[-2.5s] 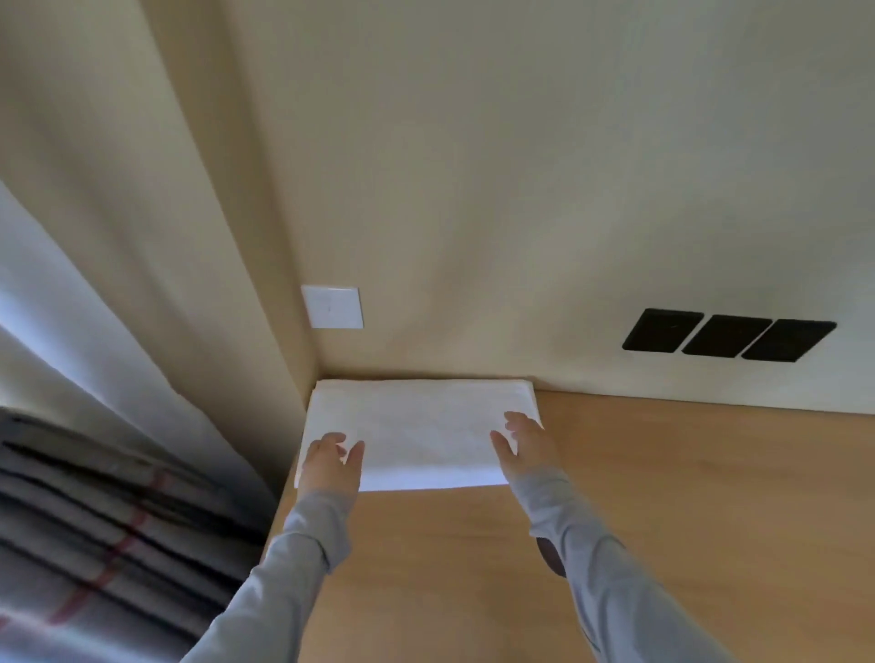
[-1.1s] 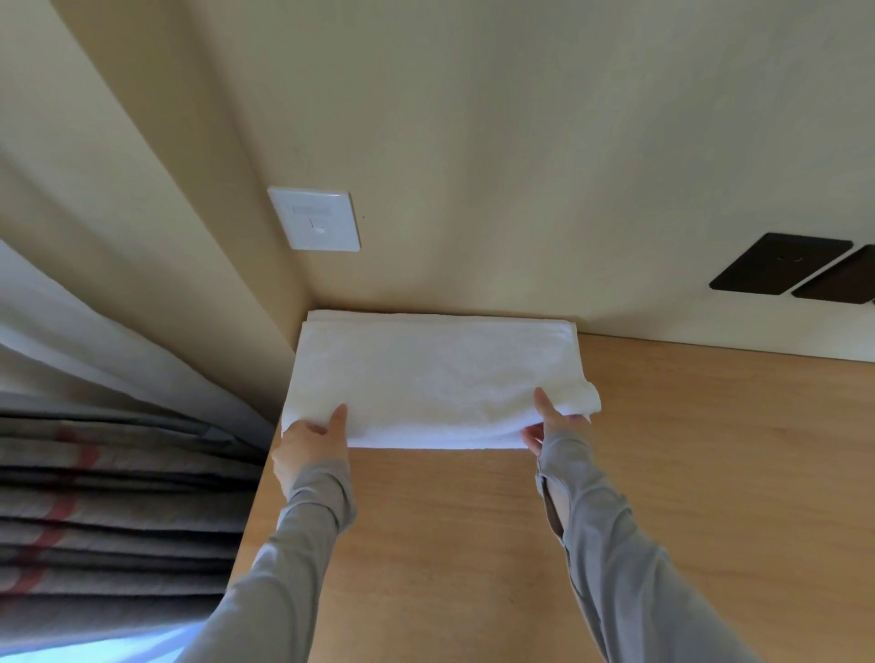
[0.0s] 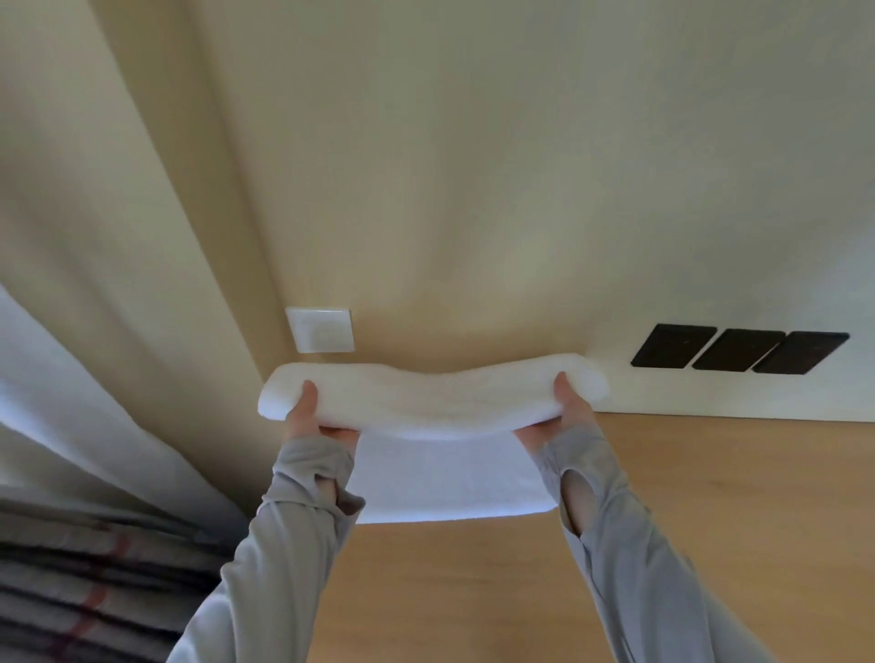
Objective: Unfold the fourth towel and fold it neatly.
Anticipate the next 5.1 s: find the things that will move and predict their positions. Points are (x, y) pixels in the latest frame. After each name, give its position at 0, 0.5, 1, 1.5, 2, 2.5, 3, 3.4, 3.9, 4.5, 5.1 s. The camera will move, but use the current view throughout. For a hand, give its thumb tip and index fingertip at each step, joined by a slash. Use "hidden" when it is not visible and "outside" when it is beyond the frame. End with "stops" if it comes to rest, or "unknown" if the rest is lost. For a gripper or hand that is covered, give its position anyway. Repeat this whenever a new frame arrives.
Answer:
folded white towel: (433, 401) (573, 313) outside hidden outside outside outside outside outside outside outside
left hand: (318, 378)/(330, 386) (397, 273)/(408, 282) outside outside outside outside outside outside outside outside outside
right hand: (546, 368)/(527, 375) (774, 293)/(725, 295) outside unknown

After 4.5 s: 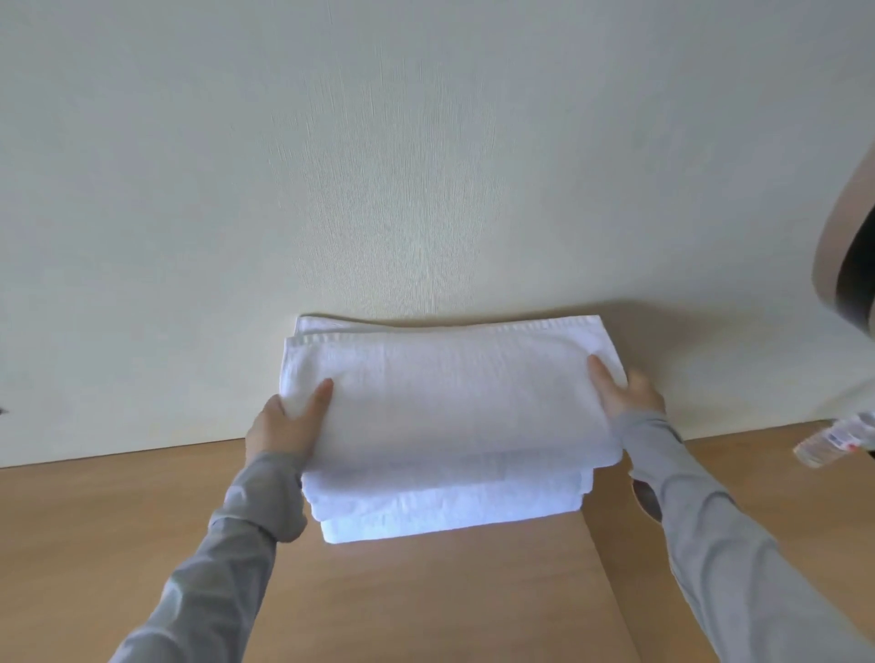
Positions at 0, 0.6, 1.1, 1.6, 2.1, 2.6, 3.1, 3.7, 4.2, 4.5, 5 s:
left hand: (324, 382)/(305, 414) (317, 374)/(300, 402) (384, 374)/(366, 331) (358, 366)/(335, 325) (253, 337)/(216, 278) outside unknown
right hand: (592, 357)/(602, 378) (593, 359)/(605, 382) (528, 363)/(531, 328) (554, 352)/(565, 319) (404, 276)/(419, 223) outside unknown

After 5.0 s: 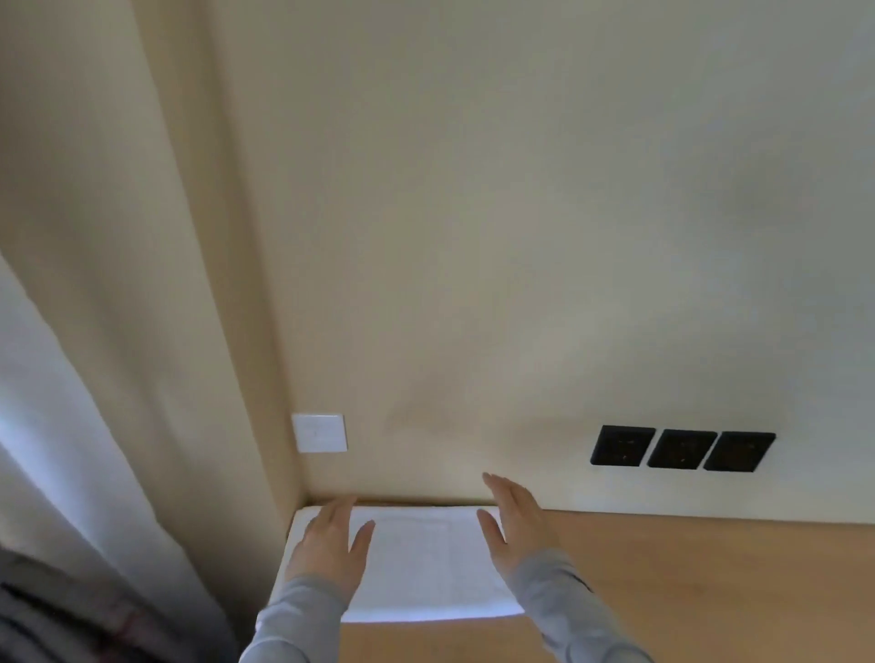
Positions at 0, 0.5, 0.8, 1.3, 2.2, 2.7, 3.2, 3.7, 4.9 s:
folded white towel: (414, 563) (414, 563) (414, 563) (402, 556) (444, 475) (620, 405) outside outside outside
left hand: (367, 515)/(351, 485) (343, 616)/(310, 636) (327, 585)/(326, 604) (333, 542)/(332, 563) (346, 459)/(358, 468) (529, 370)/(546, 381) outside outside outside
right hand: (480, 497)/(483, 465) (482, 635)/(502, 616) (483, 601)/(487, 613) (477, 540)/(476, 564) (547, 464)/(538, 477) (858, 431)/(799, 431) unknown

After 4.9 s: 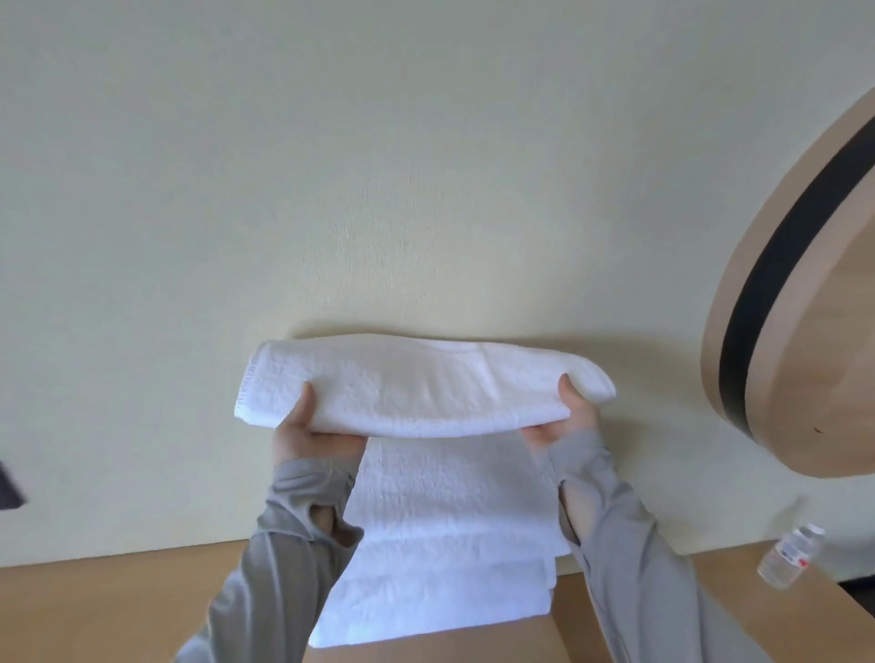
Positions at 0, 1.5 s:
folded white towel: (427, 387) (440, 468)
left hand: (320, 382)/(350, 370) (310, 456)/(289, 428)
right hand: (556, 376)/(525, 380) (551, 445)/(561, 419)

